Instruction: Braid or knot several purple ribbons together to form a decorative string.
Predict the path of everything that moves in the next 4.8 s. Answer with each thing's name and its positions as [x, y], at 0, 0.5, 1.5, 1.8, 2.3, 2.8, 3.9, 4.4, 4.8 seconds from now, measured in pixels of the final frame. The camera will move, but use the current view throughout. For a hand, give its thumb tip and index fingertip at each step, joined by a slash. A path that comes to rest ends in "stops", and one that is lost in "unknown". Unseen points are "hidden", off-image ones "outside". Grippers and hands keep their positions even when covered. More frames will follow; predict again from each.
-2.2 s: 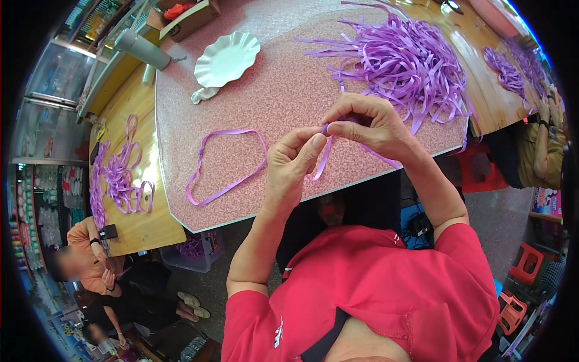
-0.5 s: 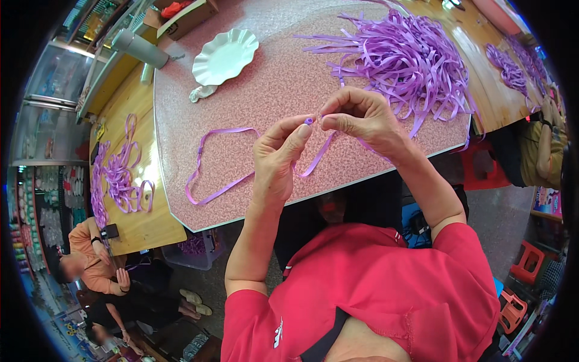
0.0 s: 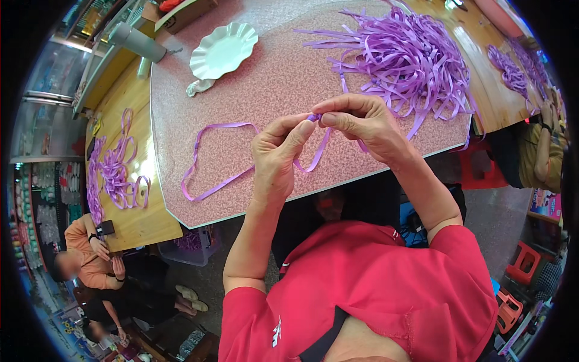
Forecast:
purple ribbon with bead clasp: [320, 152] [318, 149] [320, 127] [320, 130] [313, 124] [331, 119] [292, 91] [319, 114] [318, 112]
left hand: [309, 128]/[309, 115] [313, 130]/[315, 119] [319, 134]/[317, 128] [318, 136]/[317, 132] [313, 129]/[309, 127] [300, 107]/[300, 96] [284, 93]/[295, 98] [279, 93]/[286, 96] [291, 94]/[286, 90]
right hand: [324, 119]/[315, 111] [327, 119]/[321, 114] [332, 129]/[327, 122] [332, 131]/[324, 126] [320, 124]/[316, 120] [309, 94]/[303, 89] [295, 94]/[288, 85] stops

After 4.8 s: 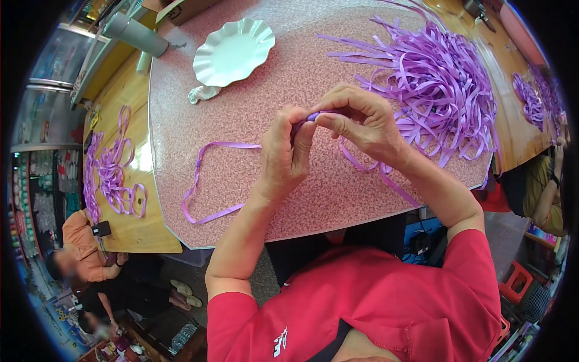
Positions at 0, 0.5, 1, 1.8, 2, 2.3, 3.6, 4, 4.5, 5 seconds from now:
left hand: [314, 124]/[309, 117] [307, 121]/[308, 126] [303, 128]/[309, 135] [297, 120]/[306, 137] [302, 125]/[307, 133] [303, 130]/[309, 135] [289, 117]/[308, 133] [295, 121]/[308, 138] [298, 125]/[313, 139] [302, 123]/[317, 128]
right hand: [323, 121]/[314, 110] [322, 125]/[314, 114] [317, 135]/[311, 127] [319, 123]/[310, 116] [319, 127]/[310, 120] [319, 134]/[310, 125] [320, 122]/[307, 116] [318, 133]/[308, 117] [318, 140]/[315, 127] [317, 134]/[315, 123]

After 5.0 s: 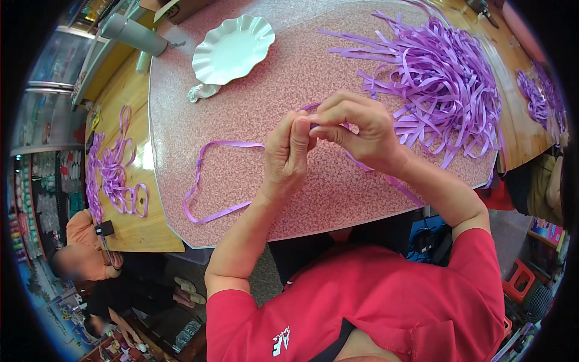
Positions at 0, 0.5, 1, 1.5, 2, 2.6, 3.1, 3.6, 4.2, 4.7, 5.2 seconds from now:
purple ribbon with bead clasp: [349, 156] [345, 155] [347, 156] [341, 157] [344, 156] [344, 161] [347, 155] [356, 172] stops
purple ribbon with bead clasp: [393, 181] [393, 181] [393, 181] [393, 181] [393, 181] [393, 181] [393, 181] [393, 181] [383, 148] [372, 106] [357, 98]
left hand: [303, 122]/[318, 127] [296, 121]/[318, 125] [301, 126]/[311, 129] [306, 128]/[313, 131] [307, 130]/[308, 131] [311, 138]/[308, 139] [306, 122]/[314, 132] [261, 113]/[282, 125] [362, 174]/[360, 160] [343, 108]/[348, 83] [291, 131]/[296, 136]
right hand: [318, 133]/[316, 121] [321, 131]/[312, 119] [323, 131]/[312, 119] [321, 136]/[317, 127] [322, 132]/[313, 123] [319, 145]/[314, 130] [319, 132]/[315, 119] [346, 90]/[332, 77] [385, 111]/[380, 101] [382, 70]/[387, 66] [421, 66]/[415, 52]

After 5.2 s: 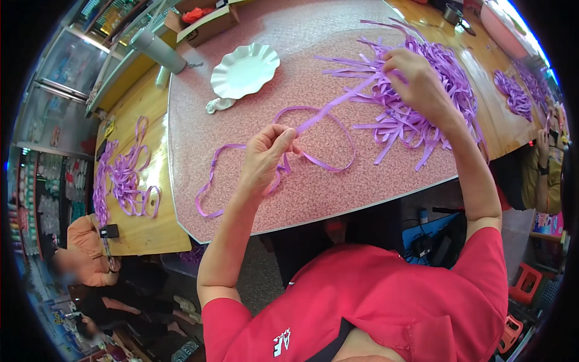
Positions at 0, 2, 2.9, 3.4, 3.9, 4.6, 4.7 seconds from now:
purple ribbon with bead clasp: [339, 100] [315, 102] [335, 111] [315, 110] stops
left hand: [292, 130]/[296, 136] [308, 114]/[309, 104] [316, 109]/[320, 100] [296, 121]/[290, 121] [296, 120]/[294, 131] [306, 134]/[301, 130] [303, 130]/[297, 124]
right hand: [391, 75]/[385, 65] [312, 108]/[310, 114] [320, 100]/[319, 107] [317, 112]/[313, 107] [316, 109]/[315, 104] stops

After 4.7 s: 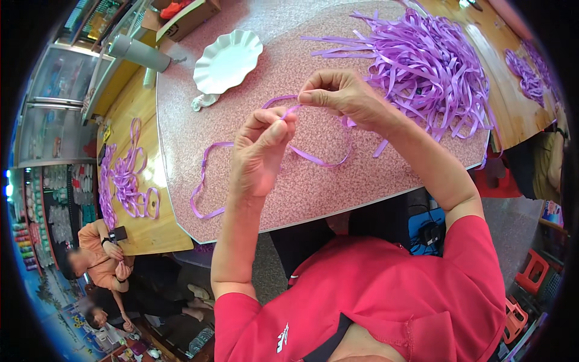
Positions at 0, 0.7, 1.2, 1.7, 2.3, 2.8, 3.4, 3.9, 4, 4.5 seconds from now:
left hand: [287, 128]/[280, 121] [300, 114]/[294, 109] [282, 103]/[292, 101] [289, 109]/[289, 101] [297, 102]/[292, 96] [299, 104]/[292, 98] [294, 107]/[289, 101] stops
right hand: [299, 97]/[300, 98] [295, 102]/[299, 110] [304, 115]/[300, 108] [303, 109]/[303, 103] [306, 96]/[306, 101] [304, 96]/[302, 98] [305, 102]/[302, 99] [302, 104]/[300, 105] [303, 107]/[300, 107] [306, 100]/[306, 101]

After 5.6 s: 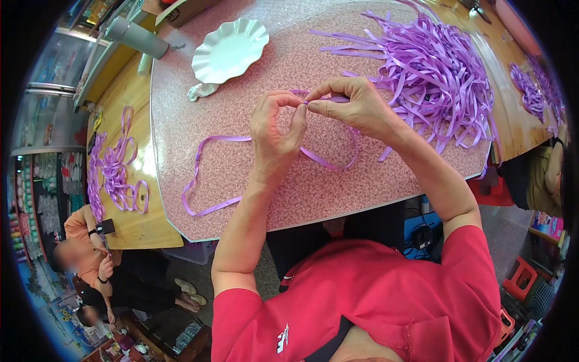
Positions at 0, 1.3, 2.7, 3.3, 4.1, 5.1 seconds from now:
left hand: [304, 109]/[298, 104] [301, 109]/[300, 96] [293, 112]/[287, 109] [302, 100]/[300, 89] [305, 107]/[307, 94] [300, 110]/[300, 103]

